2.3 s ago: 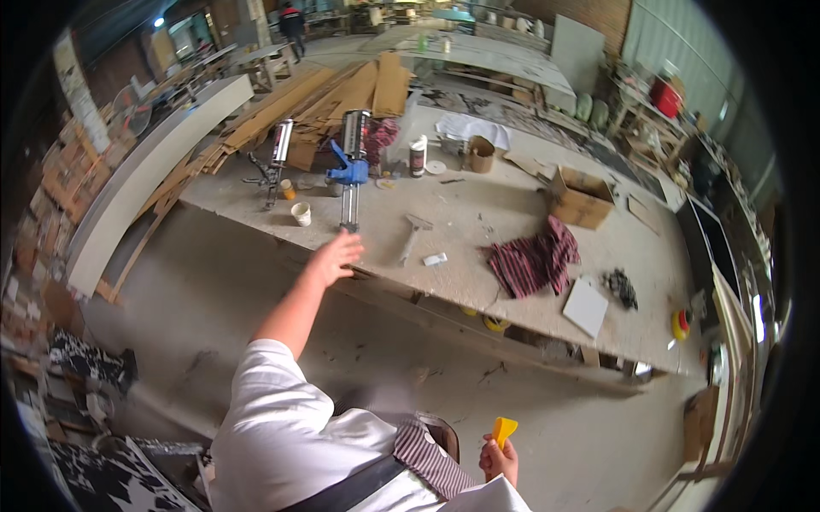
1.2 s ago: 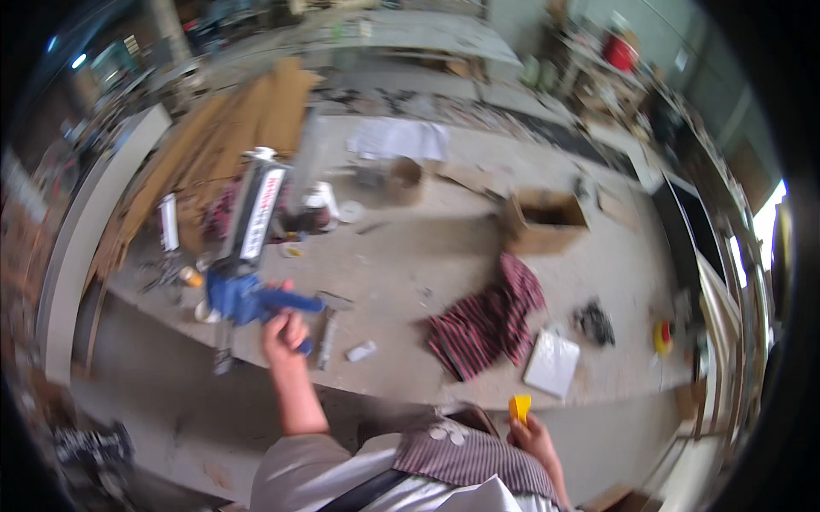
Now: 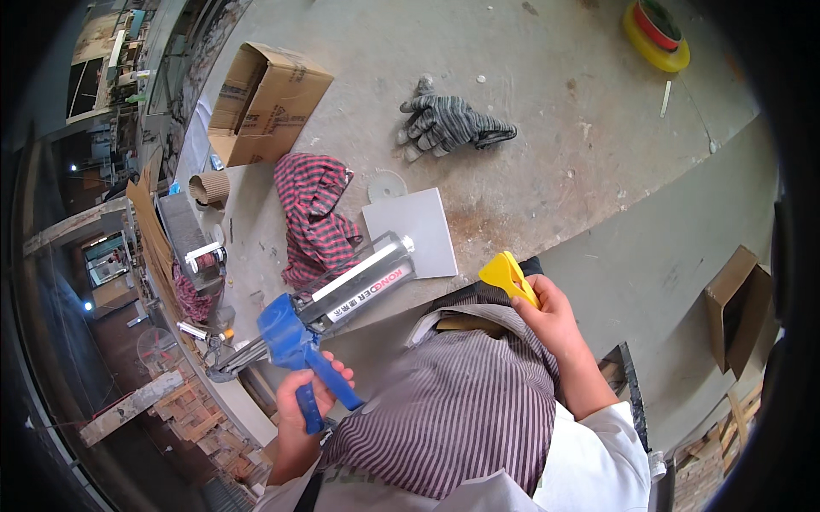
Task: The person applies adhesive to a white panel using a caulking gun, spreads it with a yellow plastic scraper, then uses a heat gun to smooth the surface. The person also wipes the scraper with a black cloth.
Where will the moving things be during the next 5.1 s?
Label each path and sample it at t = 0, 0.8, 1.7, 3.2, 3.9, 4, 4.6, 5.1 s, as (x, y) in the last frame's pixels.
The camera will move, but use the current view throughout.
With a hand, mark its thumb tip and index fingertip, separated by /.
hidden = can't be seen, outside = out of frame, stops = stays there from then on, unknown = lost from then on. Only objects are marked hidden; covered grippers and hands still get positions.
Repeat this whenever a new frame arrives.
blue-handled caulking gun: (314, 316) (311, 319) (316, 312) (207, 363) (194, 309) (194, 309) (205, 312) (205, 312)
wide yellow plastic scraper: (511, 279) (480, 282) (452, 274) (454, 229) (352, 302) (356, 301) (396, 290) (484, 213)
small orange-yellow blade scraper: (519, 273) (492, 276) (459, 272) (467, 217) (354, 299) (358, 299) (440, 248) (498, 210)
left hand: (303, 373)/(327, 354) (296, 375)/(317, 363) (295, 370)/(320, 357) (241, 390)/(240, 361) (200, 319)/(194, 302) (203, 322)/(196, 308) (261, 290)/(262, 291) (411, 238)/(407, 227)
right hand: (512, 300)/(517, 292) (488, 299)/(495, 294) (464, 291)/(470, 285) (470, 240)/(474, 240) (358, 314)/(368, 322) (363, 314)/(372, 322) (403, 314)/(414, 315) (486, 229)/(486, 227)

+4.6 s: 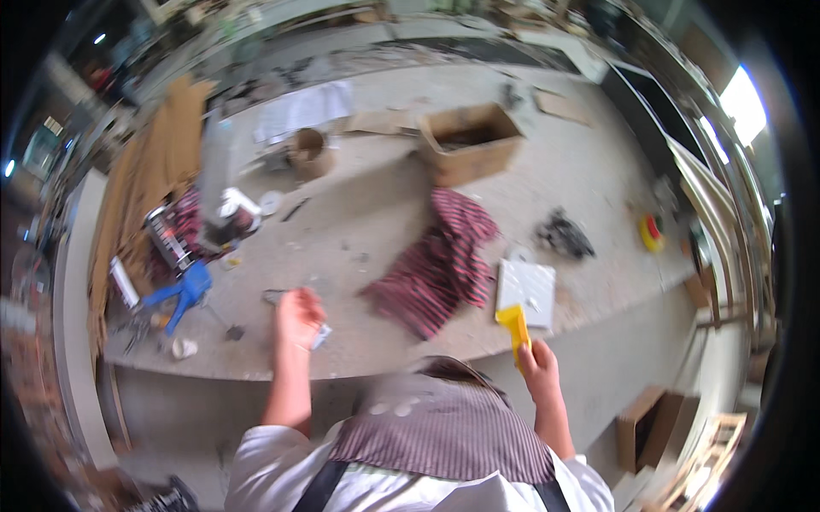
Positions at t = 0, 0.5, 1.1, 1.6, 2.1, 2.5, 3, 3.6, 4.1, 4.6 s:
square white tile: (527, 293) (521, 294) (411, 390) outside outside (125, 508) (95, 457) (65, 377) (51, 309) (54, 254)
wide yellow plastic scraper: (515, 328) (546, 304) (491, 336) (304, 459) (185, 500) (138, 475) (99, 441) (67, 366) (58, 301) (61, 248)
small orange-yellow blade scraper: (539, 310) (556, 303) (501, 313) hidden hidden hidden hidden hidden hidden hidden
left hand: (294, 290)/(301, 291) (486, 307)/(477, 300) (419, 412)/(410, 389) outside/(251, 501) outside (150, 503)/(144, 498) (115, 458)/(113, 453) (81, 386)/(81, 381) (63, 318)/(64, 313) (63, 264)/(65, 257)
right hand: (521, 346)/(519, 353) (548, 313)/(540, 315) (497, 332)/(489, 324) (278, 505)/(268, 500) (187, 498)/(190, 497) (136, 470)/(139, 470) (98, 438)/(101, 438) (69, 363)/(65, 361) (60, 300)/(57, 296) (62, 249)/(61, 244)

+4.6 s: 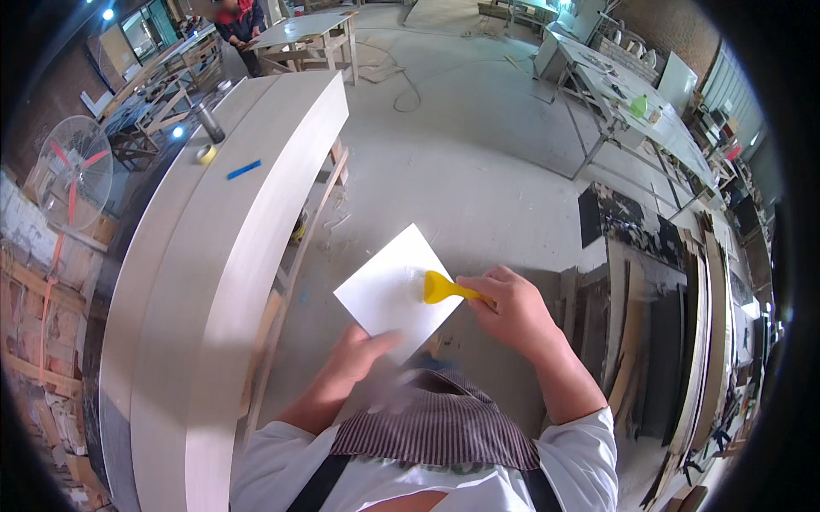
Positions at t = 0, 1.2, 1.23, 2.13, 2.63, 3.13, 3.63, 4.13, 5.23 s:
square white tile: (398, 293) (473, 56) (473, 53) (483, 25) (488, 10) (491, 4) (494, 0) outside outside
wide yellow plastic scraper: (450, 289) (485, 48) (485, 49) (494, 20) (499, 15) (498, 5) outside outside outside
left hand: (398, 332)/(401, 306) (473, 64)/(474, 62) (473, 61)/(474, 60) (485, 29)/(485, 29) (489, 14)/(489, 13) (491, 6)/(491, 5) (494, 2)/(494, 2) outside outside
right hand: (474, 301)/(462, 277) (494, 54)/(492, 48) (495, 55)/(492, 48) (501, 23)/(496, 19) (505, 15)/(501, 17) (502, 5)/(499, 7) outside/(499, 1) outside outside

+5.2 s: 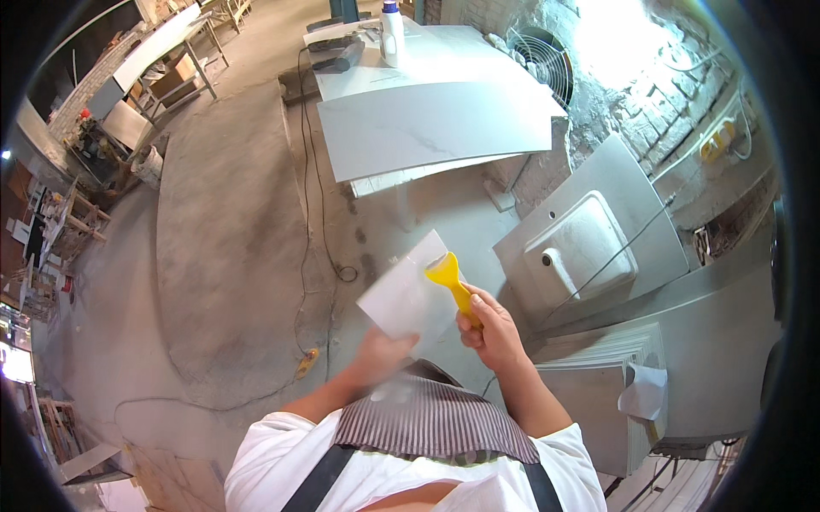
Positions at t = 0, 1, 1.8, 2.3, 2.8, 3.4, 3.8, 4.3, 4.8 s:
square white tile: (407, 291) (453, 189) (408, 122) (384, 115) (393, 131) (410, 123) (427, 118) (450, 107) (420, 120)
wide yellow plastic scraper: (454, 283) (489, 174) (531, 120) (502, 113) (477, 105) (508, 118) (495, 97) (457, 121) (431, 136)
left hand: (415, 335)/(417, 314) (456, 214)/(453, 206) (402, 140)/(394, 132) (384, 128)/(368, 125) (401, 147)/(384, 143) (416, 134)/(401, 135) (436, 133)/(422, 128) (450, 118)/(440, 118) (424, 135)/(408, 132)
right hand: (469, 302)/(455, 286) (507, 192)/(498, 171) (538, 128)/(535, 122) (516, 119)/(513, 116) (495, 106)/(493, 106) (522, 119)/(521, 121) (517, 99)/(509, 94) (482, 111)/(472, 115) (487, 108)/(478, 108)

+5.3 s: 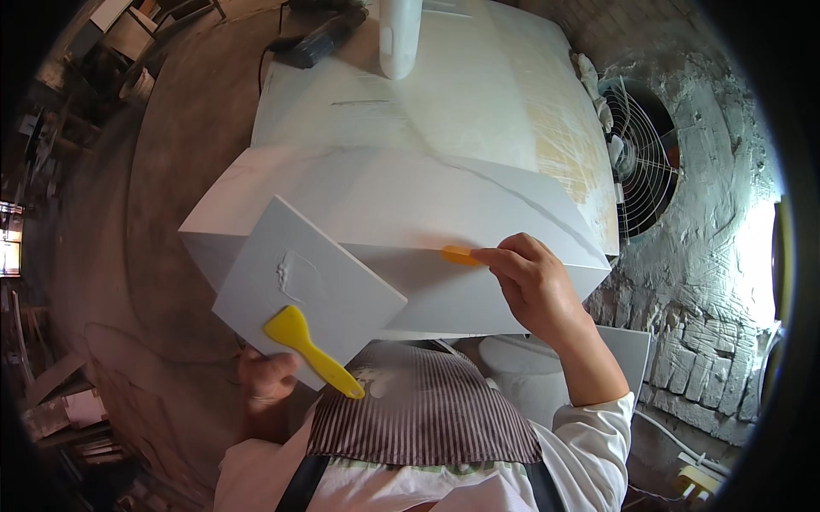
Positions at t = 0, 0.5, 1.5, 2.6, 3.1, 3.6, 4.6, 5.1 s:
square white tile: (302, 293) (292, 301) (278, 316) (85, 357) (103, 292) (136, 265) (148, 255) (155, 244)
wide yellow plastic scraper: (310, 349) (298, 355) (287, 372) (114, 385) (121, 322) (147, 293) (156, 283) (160, 273)
small orange-yellow blade scraper: (464, 257) (527, 261) (459, 253) (433, 346) (318, 341) (302, 328) (235, 207) (287, 312)
left hand: (288, 362)/(280, 314) (274, 367)/(263, 323) (269, 382)/(256, 337) (116, 406)/(103, 380) (111, 333)/(110, 313) (133, 297)/(137, 286) (145, 284)/(146, 270) (148, 274)/(150, 260)
right hand: (505, 273)/(484, 254) (559, 272)/(545, 259) (500, 263)/(482, 252) (481, 344)/(452, 334) (356, 346)/(325, 332) (308, 338)/(299, 321) (231, 215)/(226, 209) (287, 324)/(296, 306)

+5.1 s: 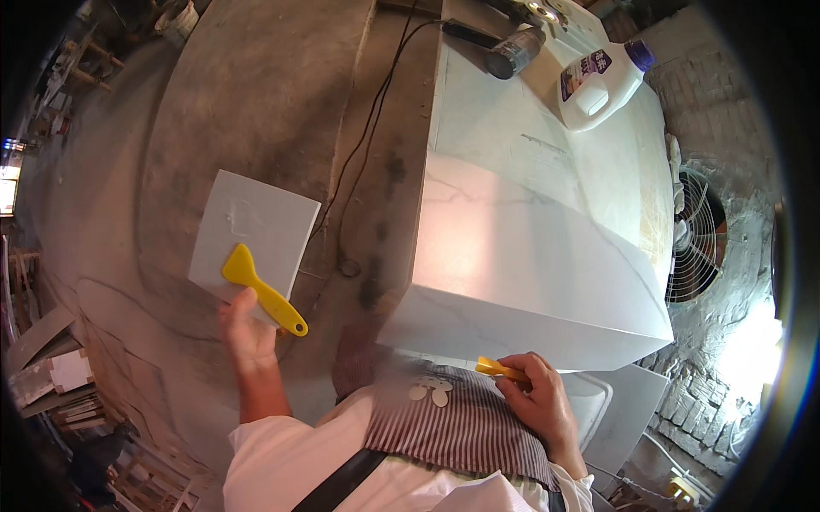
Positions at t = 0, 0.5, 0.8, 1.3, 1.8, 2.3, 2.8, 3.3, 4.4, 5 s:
square white tile: (252, 244) (264, 236) (278, 229) (272, 234) (261, 233) (279, 196) (283, 182) (336, 112) (425, 125) (464, 127)
wide yellow plastic scraper: (263, 289) (272, 279) (281, 276) (275, 277) (265, 280) (273, 250) (261, 231) (285, 147) (386, 127) (428, 115)
small orange-yellow blade scraper: (496, 369) (489, 363) (522, 399) (448, 388) (474, 393) (497, 416) (457, 424) (437, 380) (429, 370) (419, 352)
left hand: (245, 292)/(239, 265) (256, 283)/(248, 255) (266, 278)/(261, 248) (260, 279)/(257, 253) (249, 280)/(250, 255) (253, 244)/(257, 221) (244, 226)/(247, 193) (280, 134)/(297, 115) (385, 116)/(402, 113) (435, 103)/(453, 114)
right hand: (501, 382)/(505, 362) (502, 377)/(503, 358) (507, 379)/(514, 340) (459, 380)/(452, 297) (474, 389)/(449, 351) (490, 419)/(478, 395) (448, 427)/(451, 416) (422, 383)/(421, 382) (412, 359)/(417, 359) (409, 305)/(409, 328)

